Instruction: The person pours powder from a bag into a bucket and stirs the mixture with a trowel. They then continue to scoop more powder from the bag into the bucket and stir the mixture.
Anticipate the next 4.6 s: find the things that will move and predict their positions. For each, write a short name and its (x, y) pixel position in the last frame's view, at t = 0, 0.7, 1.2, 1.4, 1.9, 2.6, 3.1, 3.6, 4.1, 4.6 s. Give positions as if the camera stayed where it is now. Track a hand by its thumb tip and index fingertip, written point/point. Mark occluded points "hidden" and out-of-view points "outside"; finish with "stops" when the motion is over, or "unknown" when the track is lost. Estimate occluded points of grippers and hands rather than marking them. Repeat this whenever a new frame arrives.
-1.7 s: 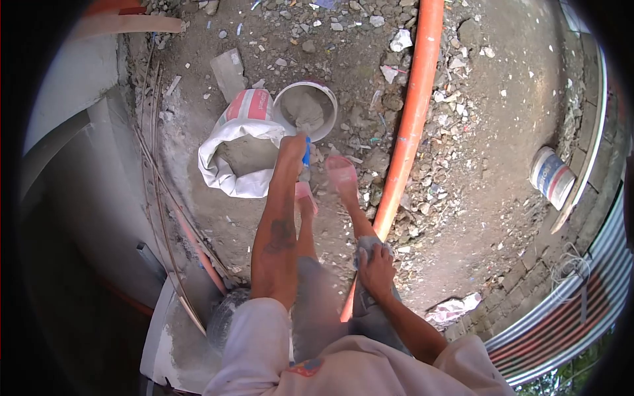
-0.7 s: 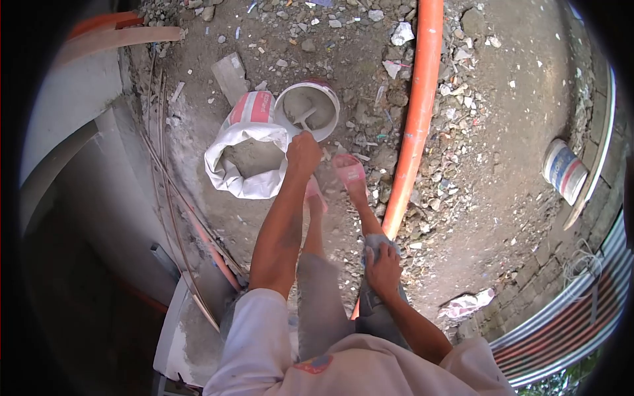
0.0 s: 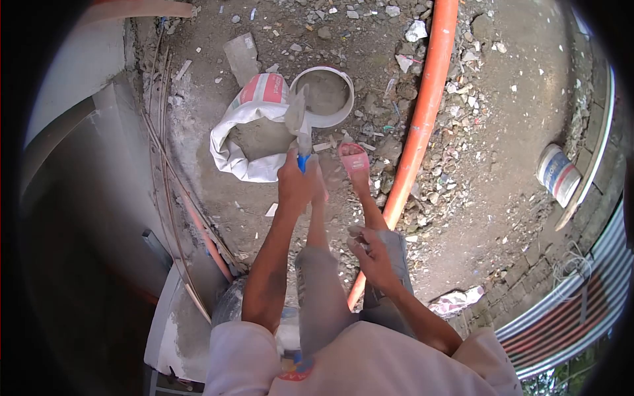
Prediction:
blue-handled trowel: (302, 137) (253, 191) (243, 190) (243, 189) (244, 190) (261, 201) (277, 199) (281, 195) (260, 183) (248, 187)
white plastic bucket: (322, 97) (322, 97) (322, 97) (322, 97) (322, 97) (322, 94) (332, 85) (335, 63) stops
left hand: (311, 160)/(300, 154) (263, 211)/(258, 207) (252, 210)/(247, 208) (253, 211)/(249, 207) (256, 213)/(254, 207) (273, 219)/(270, 215) (294, 217)/(289, 213) (299, 211)/(293, 208) (273, 194)/(272, 198) (257, 200)/(253, 201)
right hand: (350, 248)/(350, 235) (171, 376)/(150, 373) (138, 369)/(126, 373) (150, 376)/(132, 376) (183, 284)/(172, 282) (325, 118)/(333, 109) (354, 96)/(357, 86) (362, 53)/(360, 39) (373, 160)/(379, 144) (287, 151)/(302, 133)

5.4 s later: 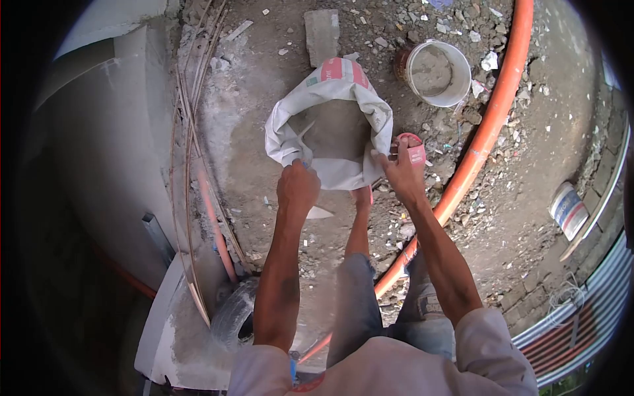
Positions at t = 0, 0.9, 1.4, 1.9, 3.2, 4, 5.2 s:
blue-handled trowel: (304, 150) (325, 137) (351, 137) (351, 133) (404, 129) (447, 80) (450, 78)
white and red powder bag: (330, 127) (328, 124) (328, 123) (330, 122) (327, 112) stops
left hand: (309, 170)/(301, 167) (328, 147)/(318, 147) (353, 135)/(346, 140) (348, 137)/(347, 144) (399, 136)/(399, 151) (455, 97)/(440, 89) (454, 95)/(444, 89)
right hand: (377, 155)/(387, 139) (387, 143)/(388, 128) (381, 148)/(381, 130) (383, 149)/(389, 129) (551, 237)/(529, 226) (495, 240)/(499, 232) (506, 224)/(505, 221)

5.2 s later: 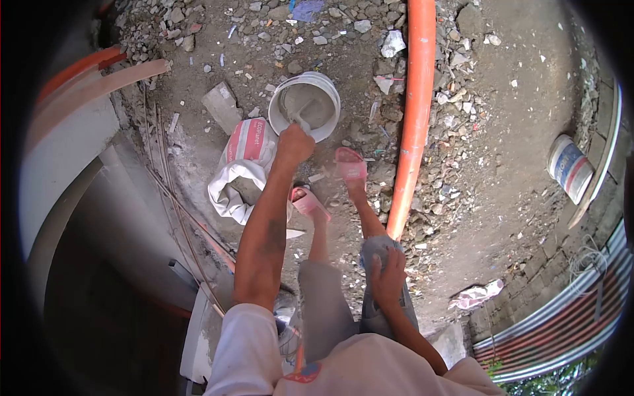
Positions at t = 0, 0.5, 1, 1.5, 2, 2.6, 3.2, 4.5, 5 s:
left hand: (305, 138)/(301, 133) (295, 150)/(293, 140) (307, 133)/(304, 131) (302, 142)/(298, 140) (307, 130)/(300, 128) (296, 154)/(295, 151) (299, 140)/(295, 139) (290, 157)/(289, 143) (312, 131)/(309, 131)

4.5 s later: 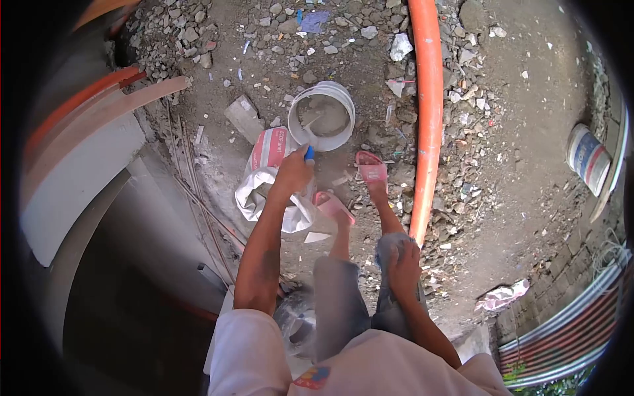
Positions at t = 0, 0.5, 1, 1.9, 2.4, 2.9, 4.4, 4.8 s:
blue-handled trowel: (310, 134) (322, 121) (313, 125) (325, 117) (316, 136) (321, 118) (322, 127) (326, 122)
left hand: (309, 162)/(308, 149) (329, 137)/(326, 137) (319, 155)/(313, 144) (329, 139)/(324, 130) (315, 162)/(308, 149) (324, 134)/(322, 135) (315, 146)/(314, 137) (319, 142)/(316, 141)
right hand: (394, 249)/(402, 241) (396, 243)/(404, 235) (398, 243)/(407, 236) (404, 247)/(407, 241) (398, 248)/(407, 244) (379, 257)/(390, 253) (372, 263)/(384, 260) (372, 263)/(383, 260)

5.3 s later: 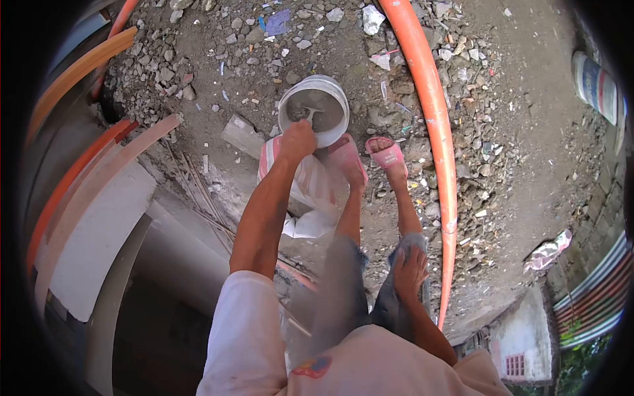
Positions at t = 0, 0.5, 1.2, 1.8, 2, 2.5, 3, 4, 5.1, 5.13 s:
blue-handled trowel: (310, 117) (314, 135) (305, 118) (313, 127) (306, 138) (317, 124) (309, 115) (312, 116) (305, 110) (309, 107)
left hand: (309, 134)/(307, 132) (330, 148)/(336, 145) (321, 118)/(325, 118) (328, 152)/(319, 145) (316, 166)/(312, 159) (319, 142)/(316, 138) (307, 144)/(305, 136) (320, 129)/(318, 133) (322, 116)/(328, 113) (326, 113)/(331, 110)
right hand: (400, 253)/(413, 247) (400, 253)/(413, 247) (399, 245)/(411, 237) (400, 239)/(413, 231) (403, 239)/(415, 234) (407, 238)/(418, 232) (409, 237)/(418, 231) (410, 237)/(421, 232) (405, 231)/(416, 227) (404, 230)/(415, 226)

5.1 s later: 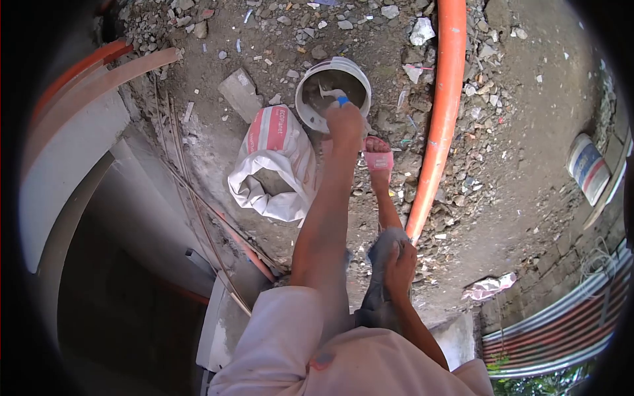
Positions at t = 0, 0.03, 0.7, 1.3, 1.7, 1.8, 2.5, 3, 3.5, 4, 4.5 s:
blue-handled trowel: (334, 94) (337, 92) (330, 109) (341, 108) (339, 91) (340, 91) (342, 92) (331, 97) (328, 108) (351, 77) (348, 87)
white plastic bucket: (333, 95) (333, 95) (333, 95) (333, 95) (333, 95) (333, 95) (333, 95) (333, 95) (336, 98) (350, 86) (349, 90)
left hand: (350, 107)/(355, 106) (353, 105)/(359, 104) (329, 136)/(326, 130) (332, 137)/(328, 125) (336, 114)/(334, 106) (337, 109)/(334, 104) (330, 126)/(329, 109) (327, 120)/(324, 114) (323, 140)/(320, 127) (348, 102)/(346, 98) (345, 117)/(339, 107)
right hand: (396, 245)/(404, 242) (396, 244)/(404, 241) (393, 246)/(399, 242) (395, 248)/(398, 245) (392, 246)/(397, 243) (391, 248)/(397, 244) (394, 248)/(400, 246) (380, 224)/(391, 216) (356, 127)/(367, 107) (384, 98)/(386, 73) (379, 100)/(385, 84)

